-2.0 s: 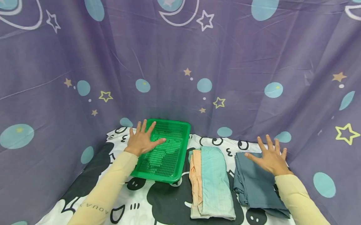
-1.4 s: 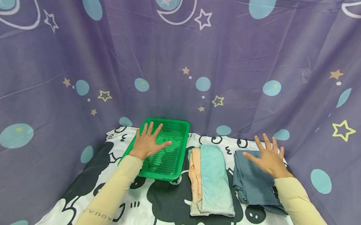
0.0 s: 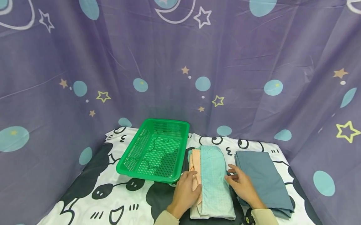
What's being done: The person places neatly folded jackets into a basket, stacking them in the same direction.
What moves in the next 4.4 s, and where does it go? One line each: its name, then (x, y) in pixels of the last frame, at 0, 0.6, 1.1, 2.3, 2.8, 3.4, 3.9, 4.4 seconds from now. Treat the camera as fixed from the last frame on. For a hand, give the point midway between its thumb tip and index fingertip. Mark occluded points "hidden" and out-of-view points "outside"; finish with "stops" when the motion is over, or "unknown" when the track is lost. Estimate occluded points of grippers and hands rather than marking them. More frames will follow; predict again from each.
folded mint and peach jacket: (212, 182) (211, 181) (211, 182) (213, 179) (213, 176) (211, 172) (209, 170) (207, 168)
left hand: (195, 178) (193, 173) (192, 172) (198, 166) (198, 161) (195, 155) (193, 152) (191, 150)
right hand: (222, 170) (219, 172) (217, 171) (220, 167) (222, 163) (221, 160) (220, 159) (219, 157)

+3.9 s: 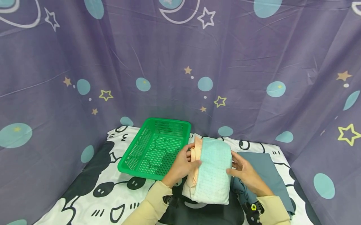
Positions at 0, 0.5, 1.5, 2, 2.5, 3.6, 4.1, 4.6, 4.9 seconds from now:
folded mint and peach jacket: (210, 170) (208, 168) (197, 155) (187, 151) (175, 144) (165, 143) (165, 143) stops
left hand: (195, 152) (192, 150) (182, 137) (173, 133) (162, 125) (153, 126) (154, 127) stops
right hand: (222, 159) (221, 157) (209, 144) (199, 138) (187, 131) (177, 131) (176, 132) stops

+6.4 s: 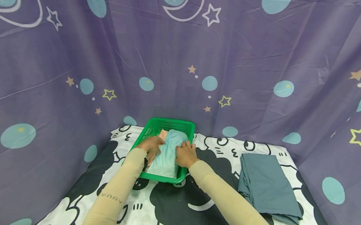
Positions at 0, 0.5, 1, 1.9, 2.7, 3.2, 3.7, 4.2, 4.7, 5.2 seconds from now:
left hand: (159, 148) (157, 152) (156, 147) (209, 157) (234, 177) (242, 180) (244, 178) stops
right hand: (172, 154) (172, 158) (171, 152) (245, 160) (285, 182) (288, 187) (282, 186) (278, 186) (275, 185) (274, 187)

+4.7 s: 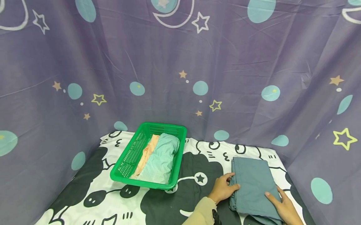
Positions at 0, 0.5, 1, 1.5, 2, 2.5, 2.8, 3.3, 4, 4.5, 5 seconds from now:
folded blue-gray jacket: (256, 188) (254, 187) (253, 187) (253, 186) (250, 184) (247, 181) (244, 180) (238, 177) (230, 173) (224, 169) (217, 166)
left hand: (234, 179) (234, 180) (234, 181) (233, 179) (230, 178) (226, 174) (224, 173) (217, 169) (209, 164) (202, 160) (195, 155)
right hand: (266, 187) (265, 189) (265, 187) (264, 187) (261, 184) (258, 181) (255, 179) (249, 176) (242, 171) (235, 167) (230, 163)

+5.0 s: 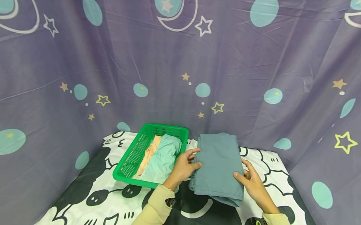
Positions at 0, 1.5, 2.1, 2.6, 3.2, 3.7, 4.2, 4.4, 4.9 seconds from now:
folded blue-gray jacket: (218, 167) (195, 159) (188, 156) (181, 153) (172, 151) (166, 151) (162, 152) stops
left hand: (197, 157) (175, 148) (168, 145) (161, 141) (154, 139) (149, 140) (146, 140) unknown
right hand: (231, 165) (209, 158) (204, 154) (195, 151) (186, 150) (179, 150) (175, 150) stops

